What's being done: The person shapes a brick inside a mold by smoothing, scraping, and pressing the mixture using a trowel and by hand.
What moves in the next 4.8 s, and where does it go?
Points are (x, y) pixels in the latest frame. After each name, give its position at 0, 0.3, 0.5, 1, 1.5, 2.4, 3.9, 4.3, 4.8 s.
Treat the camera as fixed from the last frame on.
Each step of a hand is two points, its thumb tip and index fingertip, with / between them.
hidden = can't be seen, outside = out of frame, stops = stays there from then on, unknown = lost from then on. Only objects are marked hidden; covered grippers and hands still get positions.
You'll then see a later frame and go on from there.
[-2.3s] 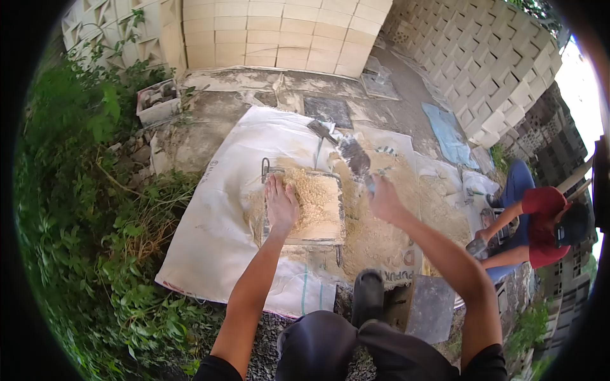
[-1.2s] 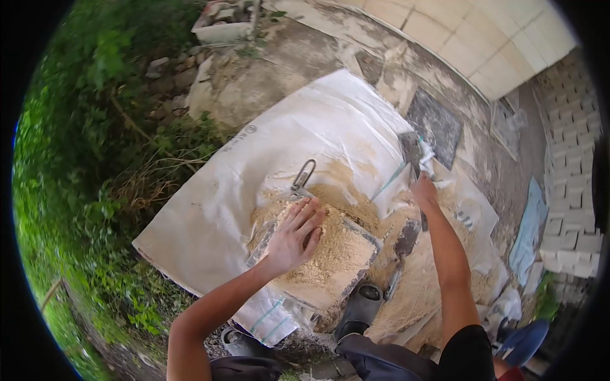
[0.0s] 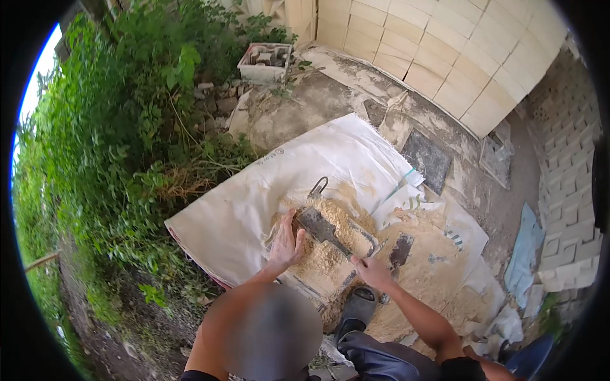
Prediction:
flat rectangular tamping paddle: (322, 231) (340, 210) (330, 224) (336, 215) (348, 223) (350, 229) (335, 227) (334, 228) (336, 232)
left hand: (301, 227)/(290, 209) (300, 231)/(285, 210) (300, 230)/(287, 209) (303, 243)/(288, 225) stops
right hand: (352, 258)/(360, 273) (364, 246)/(365, 266) (355, 252)/(362, 271) (361, 255)/(364, 275) (380, 244)/(387, 260) (375, 263)/(382, 281) (366, 258)/(378, 273) (363, 254)/(373, 268) (368, 260)/(377, 275)

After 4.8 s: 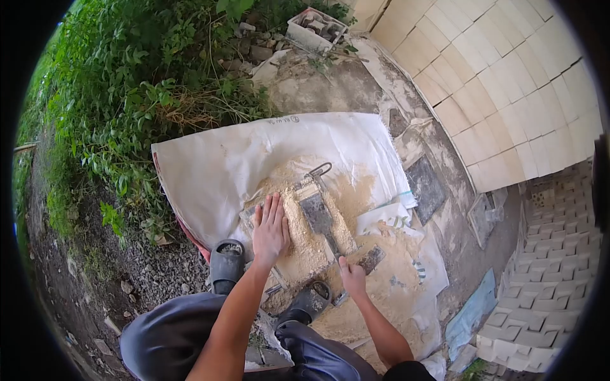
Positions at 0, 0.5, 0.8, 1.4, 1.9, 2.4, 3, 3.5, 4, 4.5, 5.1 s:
flat rectangular tamping paddle: (320, 221) (322, 227) (323, 228) (327, 236) (331, 242) (340, 246) (335, 229) (329, 222) (326, 233) (327, 234) (324, 228)
right hand: (341, 260)/(343, 278) (343, 265)/(346, 283) (346, 266)/(346, 283) (347, 272)/(348, 288) (350, 269)/(349, 283) (355, 270)/(356, 287) (348, 258)/(345, 278) (344, 253)/(340, 272) (342, 261)/(339, 278) (344, 261)/(345, 280) (339, 259)/(341, 280)

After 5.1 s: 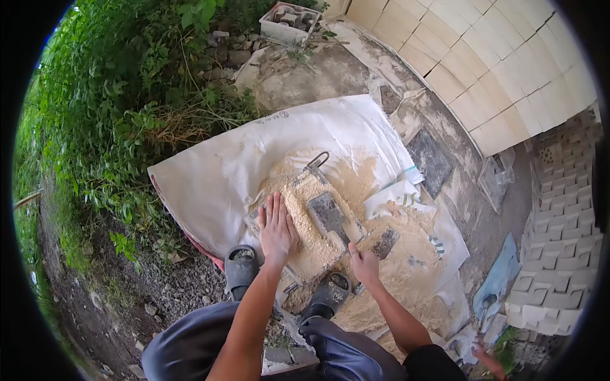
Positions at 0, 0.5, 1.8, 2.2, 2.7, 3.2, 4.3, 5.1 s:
flat rectangular tamping paddle: (331, 218) (323, 204) (332, 215) (336, 220) (344, 224) (350, 235) (344, 239) (348, 214)
right hand: (350, 247)/(356, 268) (345, 229)/(351, 250) (353, 243)/(359, 263) (357, 247)/(361, 268) (365, 251)/(368, 270) (372, 256)/(375, 275) (360, 264)/(360, 283) (363, 244)/(365, 267)

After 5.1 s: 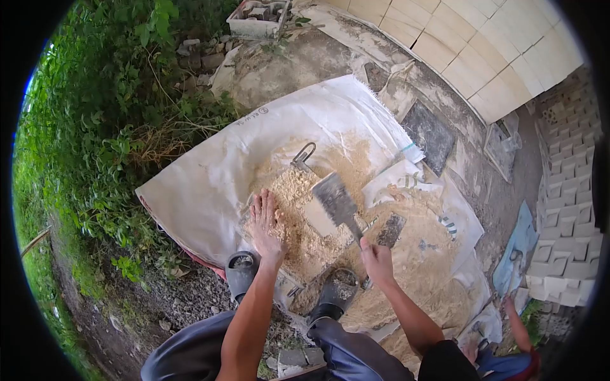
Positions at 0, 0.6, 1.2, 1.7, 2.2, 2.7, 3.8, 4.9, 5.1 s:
flat rectangular tamping paddle: (340, 207) (329, 229) (326, 226) (326, 229) (335, 220) (339, 218) (353, 216) (309, 239) (310, 240)
left hand: (281, 214)/(271, 193) (279, 214)/(272, 193) (278, 217)/(271, 197) (278, 214)/(270, 193) (278, 214)/(270, 192) (278, 216)/(269, 193) (306, 218)/(290, 198) (256, 208)/(255, 207) (248, 201)/(248, 197)
right hand: (361, 238)/(366, 262) (360, 248)/(370, 265) (355, 249)/(369, 266) (356, 255)/(368, 272) (361, 250)/(373, 267) (364, 248)/(375, 267) (371, 253)/(372, 276) (332, 267)/(339, 283) (334, 267)/(341, 283)

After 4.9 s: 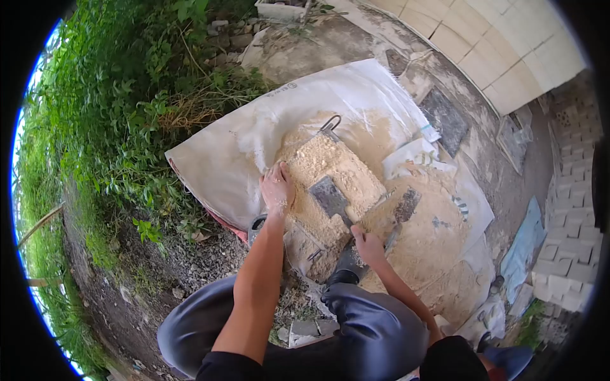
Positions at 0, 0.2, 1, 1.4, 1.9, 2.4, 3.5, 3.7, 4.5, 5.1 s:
flat rectangular tamping paddle: (333, 202) (334, 201) (334, 200) (334, 200) (349, 204) (342, 208) (348, 205) (346, 207) (375, 202) (354, 205)
left hand: (285, 168)/(283, 169) (278, 162)/(277, 160) (256, 199)/(259, 193) (260, 219)/(263, 197) (302, 174)/(303, 150) (304, 181)/(315, 160) (303, 178)/(313, 158) (303, 178)/(313, 158) (337, 183)/(348, 164) (311, 161)/(314, 141)
right hand: (353, 229)/(358, 248) (356, 227)/(360, 247) (348, 228)/(350, 236) (347, 224)/(350, 240) (360, 224)/(359, 247) (357, 222)/(368, 240) (360, 222)/(370, 241) (360, 224)/(368, 241) (382, 225)/(379, 248) (361, 223)/(364, 245)

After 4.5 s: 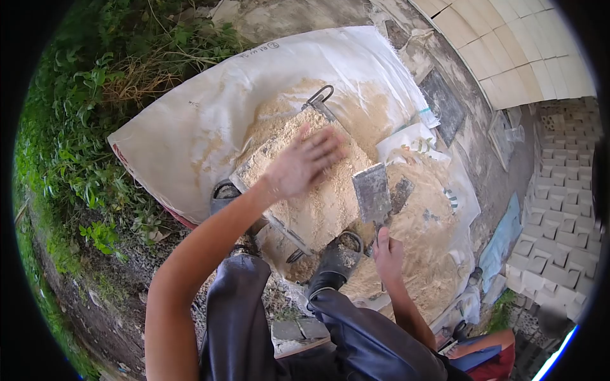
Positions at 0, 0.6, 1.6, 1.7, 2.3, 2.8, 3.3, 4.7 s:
flat rectangular tamping paddle: (375, 200) (349, 202) (335, 183) (344, 188) (371, 197) (349, 148) (361, 137) (334, 164)
left hand: (330, 175)/(346, 152) (299, 146)/(303, 118) (274, 123)/(279, 110) (271, 126)/(278, 117) (325, 176)/(337, 149) (300, 142)/(290, 114) (301, 149)/(295, 117) (267, 140)/(262, 150)
right hand: (383, 229)/(377, 255) (358, 227)/(358, 249) (352, 212)/(361, 237) (353, 221)/(358, 246) (379, 240)/(374, 258) (379, 199)/(385, 201) (381, 192)/(388, 195) (355, 218)/(362, 217)

